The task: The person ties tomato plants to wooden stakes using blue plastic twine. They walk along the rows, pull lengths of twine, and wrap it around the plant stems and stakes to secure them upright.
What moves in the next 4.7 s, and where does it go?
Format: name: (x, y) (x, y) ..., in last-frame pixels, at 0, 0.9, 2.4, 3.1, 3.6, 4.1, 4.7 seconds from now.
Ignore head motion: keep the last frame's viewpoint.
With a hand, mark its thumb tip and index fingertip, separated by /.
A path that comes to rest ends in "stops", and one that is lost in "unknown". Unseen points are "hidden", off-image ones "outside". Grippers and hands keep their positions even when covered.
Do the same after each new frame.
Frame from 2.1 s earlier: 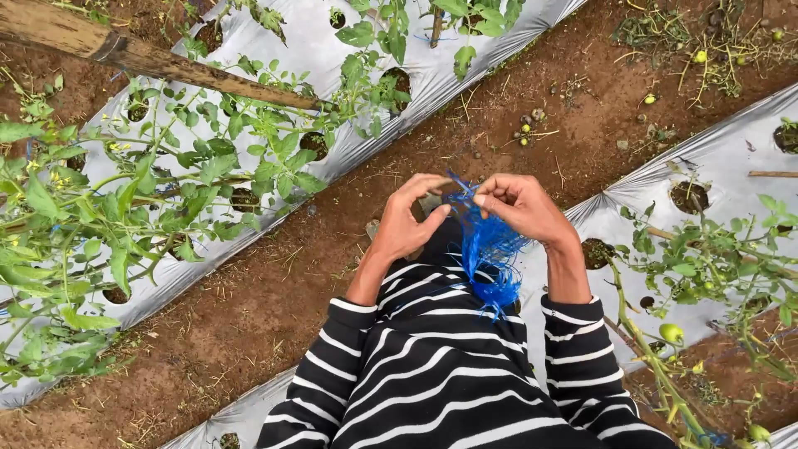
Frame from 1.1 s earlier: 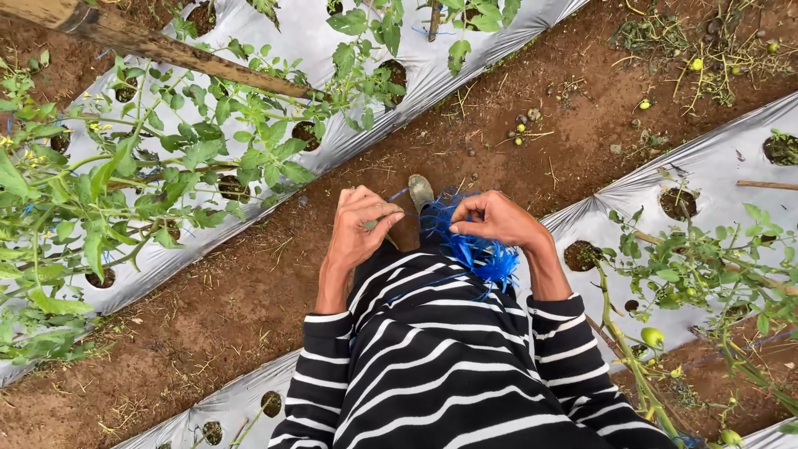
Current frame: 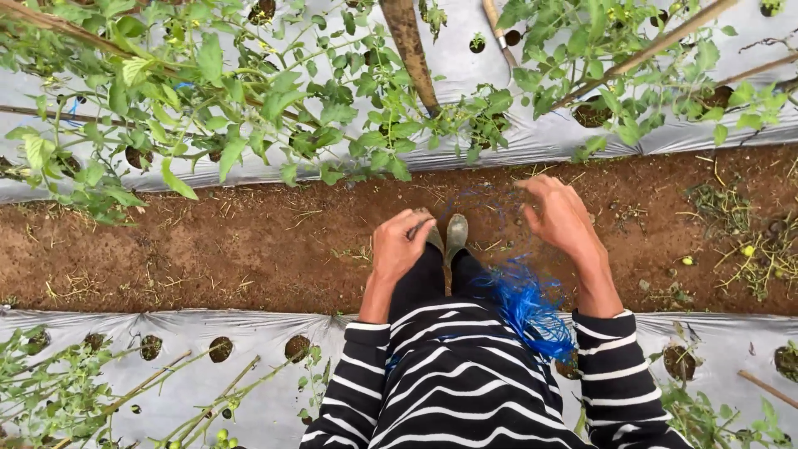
strand of blue plastic twine: (474, 195) (447, 187) (689, 165) (664, 130) (664, 102) (657, 87) (621, 69)
left hand: (433, 222)/(434, 217) (434, 185)/(434, 183) (670, 164)/(667, 162) (611, 145)/(614, 141) (611, 123)/(609, 118) (594, 120)/(590, 114) (586, 91)/(585, 85)
right hand: (526, 209)/(518, 189) (461, 197)/(460, 193) (715, 166)/(712, 161) (718, 130)/(715, 127) (720, 85)/(716, 82) (722, 62)/(719, 58) (647, 48)/(646, 46)

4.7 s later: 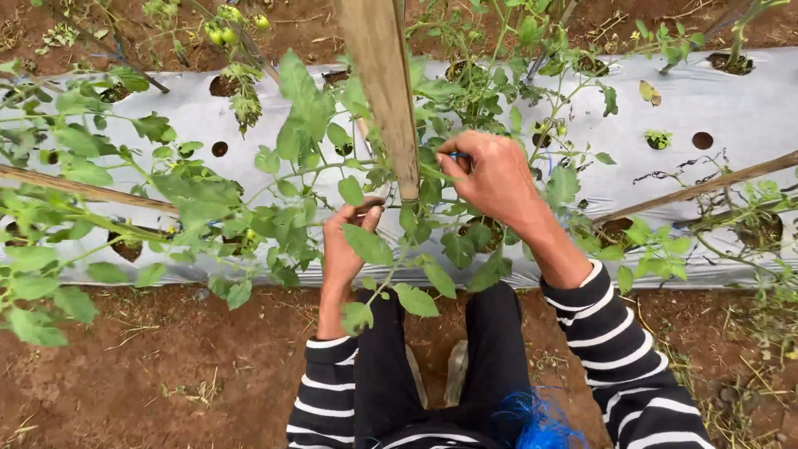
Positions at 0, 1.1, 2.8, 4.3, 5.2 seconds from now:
strand of blue plastic twine: (418, 185) (405, 158) (433, 128) (411, 226) (407, 231)
left hand: (377, 213)/(381, 203) (373, 185)/(382, 173) (417, 159)/(396, 140) (396, 226)/(397, 214) (418, 248)/(419, 241)
right hand: (441, 158)/(440, 155) (433, 149)/(430, 146) (425, 153)/(418, 133) (427, 214)/(425, 222) (428, 249)/(422, 252)

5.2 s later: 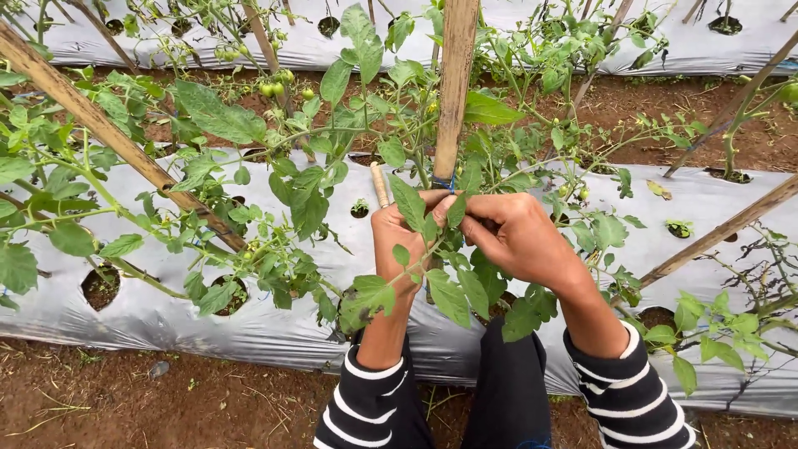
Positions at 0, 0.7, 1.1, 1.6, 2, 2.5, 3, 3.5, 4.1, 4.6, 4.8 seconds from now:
strand of blue plastic twine: (443, 185) (436, 169) (444, 168) (450, 169) (449, 171) (444, 174) (415, 145) (444, 168) (446, 175) (427, 166) (432, 161)
left hand: (456, 197)/(457, 192) (462, 200)/(468, 198) (453, 187)/(456, 183) (465, 191)/(454, 202) (456, 185)/(452, 191) (441, 179)/(441, 184) (403, 125)/(408, 141) (414, 120)/(422, 129) (426, 162)/(428, 165) (415, 170)/(418, 183) (417, 164)/(411, 171)
right hand: (464, 218)/(457, 223) (440, 173)/(444, 173) (463, 166)/(460, 173) (455, 151)/(446, 149) (454, 156)/(448, 157) (452, 148)/(445, 155) (438, 112)/(432, 116) (468, 138)/(450, 146) (448, 152)/(447, 153) (439, 126)/(439, 134) (449, 133)/(460, 144)

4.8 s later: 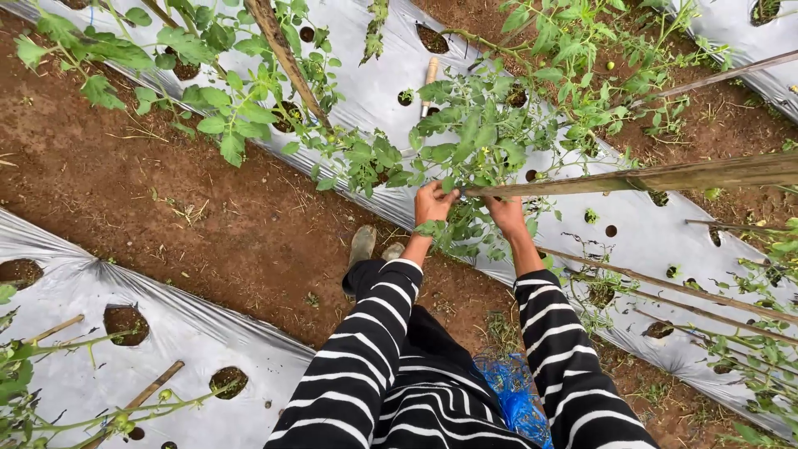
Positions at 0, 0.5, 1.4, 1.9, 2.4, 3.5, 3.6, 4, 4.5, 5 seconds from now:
strand of blue plastic twine: (464, 193) (475, 203) (481, 217) (474, 211) (466, 206) (474, 203) stops
left hand: (457, 191)/(453, 187) (472, 201)/(467, 199) (486, 209)/(480, 208) (476, 215)/(472, 214) (463, 217)/(466, 217) (475, 199)/(469, 206) (479, 202)/(470, 206) (477, 208)/(477, 204) (466, 208)/(462, 205) (466, 207)/(468, 202)
right hand: (479, 187)/(479, 196) (484, 203)/(482, 201) (485, 233)/(481, 229) (481, 222)/(482, 218) (470, 209)/(472, 208) (479, 212)/(476, 209) (480, 213)/(476, 211) (477, 208)/(475, 211) (485, 207)/(484, 204) (484, 206)/(481, 205)

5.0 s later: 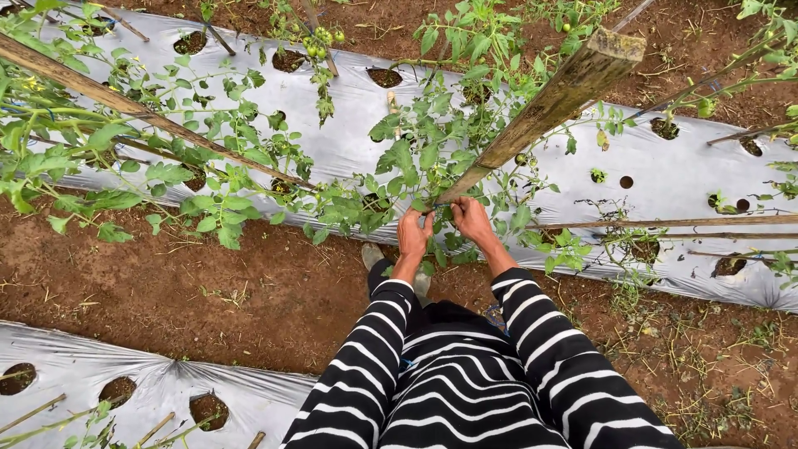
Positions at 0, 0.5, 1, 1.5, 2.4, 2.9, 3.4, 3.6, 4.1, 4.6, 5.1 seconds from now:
left hand: (431, 214)/(431, 209) (435, 213)/(435, 211) (437, 218)/(436, 216) (440, 216)/(438, 215) (444, 207)/(443, 207) (446, 206)/(445, 211) (438, 219)/(442, 216) (441, 220)/(445, 213) (442, 219)/(443, 211) (440, 218)/(440, 208) (432, 215)/(434, 206)

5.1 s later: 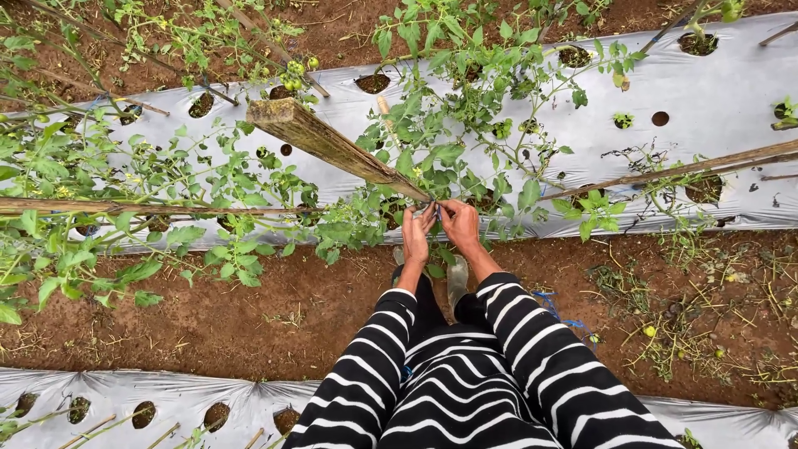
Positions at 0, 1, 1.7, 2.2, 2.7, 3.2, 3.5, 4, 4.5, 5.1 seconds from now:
left hand: (421, 216)/(423, 206) (434, 211)/(432, 210) (427, 213)/(428, 214) (421, 213)/(424, 214) (422, 214)/(420, 211) (421, 215)/(421, 211) (416, 231)/(417, 230) (415, 259)/(419, 261) (415, 273)/(416, 269) (424, 330)/(427, 326)
right hand: (438, 205)/(435, 203) (437, 208)/(436, 205) (434, 211)/(437, 209) (440, 199)/(441, 201) (441, 198)/(441, 203) (445, 198)/(444, 199) (463, 201)/(462, 198) (519, 243)/(519, 241) (564, 319)/(562, 317) (555, 395)/(555, 394)

